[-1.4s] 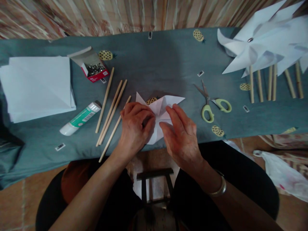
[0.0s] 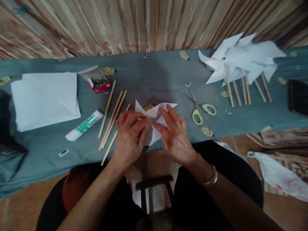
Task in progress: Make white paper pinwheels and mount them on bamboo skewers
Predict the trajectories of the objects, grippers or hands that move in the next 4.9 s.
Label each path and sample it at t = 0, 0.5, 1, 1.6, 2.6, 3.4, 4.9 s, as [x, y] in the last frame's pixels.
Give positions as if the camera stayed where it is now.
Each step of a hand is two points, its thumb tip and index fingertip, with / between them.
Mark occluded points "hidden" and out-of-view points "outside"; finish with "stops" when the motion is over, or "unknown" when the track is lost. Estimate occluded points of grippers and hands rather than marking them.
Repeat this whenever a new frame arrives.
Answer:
left hand: [146, 125]/[152, 122] [137, 128]/[144, 122] [150, 138]/[156, 125] [148, 138]/[157, 125] [150, 133]/[152, 116] [154, 138]/[159, 131] [138, 136]/[133, 115]

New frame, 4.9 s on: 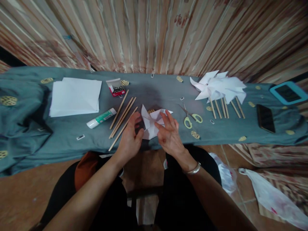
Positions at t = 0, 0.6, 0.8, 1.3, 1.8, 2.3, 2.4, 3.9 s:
white paper pinwheel: [154, 123] [155, 122] [155, 121] [156, 120] [153, 119] [151, 117] stops
left hand: [142, 129]/[140, 114] [146, 124]/[139, 112] [150, 124]/[141, 112] [151, 123]/[149, 118] [153, 121]/[155, 119] [159, 128]/[152, 115] [159, 127]/[151, 114] [151, 120]/[146, 113]
right hand: [159, 131]/[153, 125] [150, 140]/[154, 124] [156, 134]/[154, 124] [158, 128]/[154, 123] [158, 130]/[153, 121] [153, 135]/[152, 120] [152, 135]/[151, 119] [154, 137]/[150, 119]

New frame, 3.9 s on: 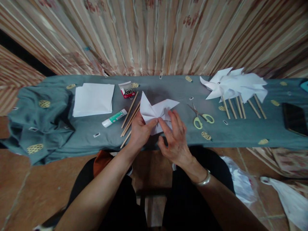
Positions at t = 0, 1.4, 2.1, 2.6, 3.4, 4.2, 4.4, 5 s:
white paper pinwheel: [158, 117] hidden [79, 90] [67, 90] [70, 89] [73, 88] [75, 88] [77, 88]
right hand: [163, 136]/[158, 118] [181, 124]/[185, 106] [135, 97]/[132, 96] [127, 93]/[127, 94] [127, 89]/[128, 88] [126, 89]/[128, 89] stops

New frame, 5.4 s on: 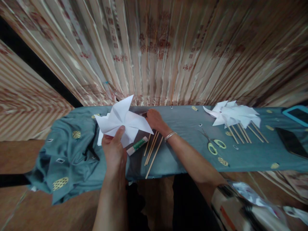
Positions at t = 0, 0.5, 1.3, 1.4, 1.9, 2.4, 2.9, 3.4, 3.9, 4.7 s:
white paper pinwheel: [124, 124] [123, 124] [145, 127] [151, 128] [169, 126] [170, 125] [170, 125] [171, 127] [175, 130] [181, 136]
left hand: [126, 126]/[118, 122] [126, 126]/[118, 121] [147, 128]/[140, 124] [153, 128]/[145, 123] [171, 127]/[163, 120] [172, 126]/[165, 121] [172, 125]/[166, 121] [171, 128]/[164, 123] [175, 131]/[168, 126] [181, 137]/[176, 131]
right hand: [147, 118]/[147, 118] [148, 115]/[147, 117] [185, 139]/[185, 142] [186, 141]/[186, 144] [190, 141]/[185, 139] [186, 144]/[183, 145] [191, 141]/[188, 141] [188, 146]/[185, 147] [187, 138]/[185, 136] [184, 140]/[183, 139]

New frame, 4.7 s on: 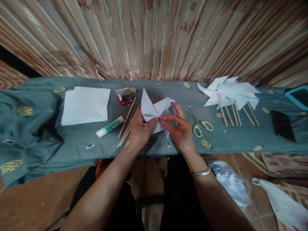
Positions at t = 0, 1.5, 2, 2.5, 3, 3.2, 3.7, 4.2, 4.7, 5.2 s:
left hand: [159, 118]/[154, 111] [157, 120]/[155, 110] [158, 122]/[153, 108] [159, 122]/[154, 113] [157, 122]/[154, 113] [157, 122]/[153, 114] [156, 123]/[156, 119] [156, 123]/[155, 121] stops
right hand: [161, 122]/[160, 121] [160, 122]/[160, 122] [160, 123]/[160, 122] [160, 122]/[168, 107] [158, 123]/[163, 111] [158, 123]/[162, 112] [158, 123]/[164, 108] [158, 123]/[164, 108] [158, 125]/[162, 110] [157, 124]/[161, 111]

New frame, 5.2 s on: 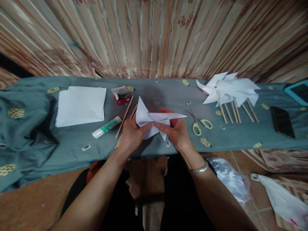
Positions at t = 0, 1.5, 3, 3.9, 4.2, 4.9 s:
white paper pinwheel: [154, 122] [154, 123] [154, 122] [153, 123] [154, 123] [161, 123]
metal thumbtack: [154, 123] [154, 123] [154, 123] [153, 123] [154, 124] [162, 123]
left hand: [155, 123]/[153, 122] [155, 123]/[152, 122] [155, 124]/[153, 121] [155, 125]/[152, 122] [155, 124]/[152, 122] [142, 117]/[147, 118]
right hand: [155, 124]/[159, 110] [155, 124]/[156, 120] [155, 124]/[158, 117] [155, 124]/[158, 118] [155, 124]/[157, 119] [163, 125]/[165, 121]

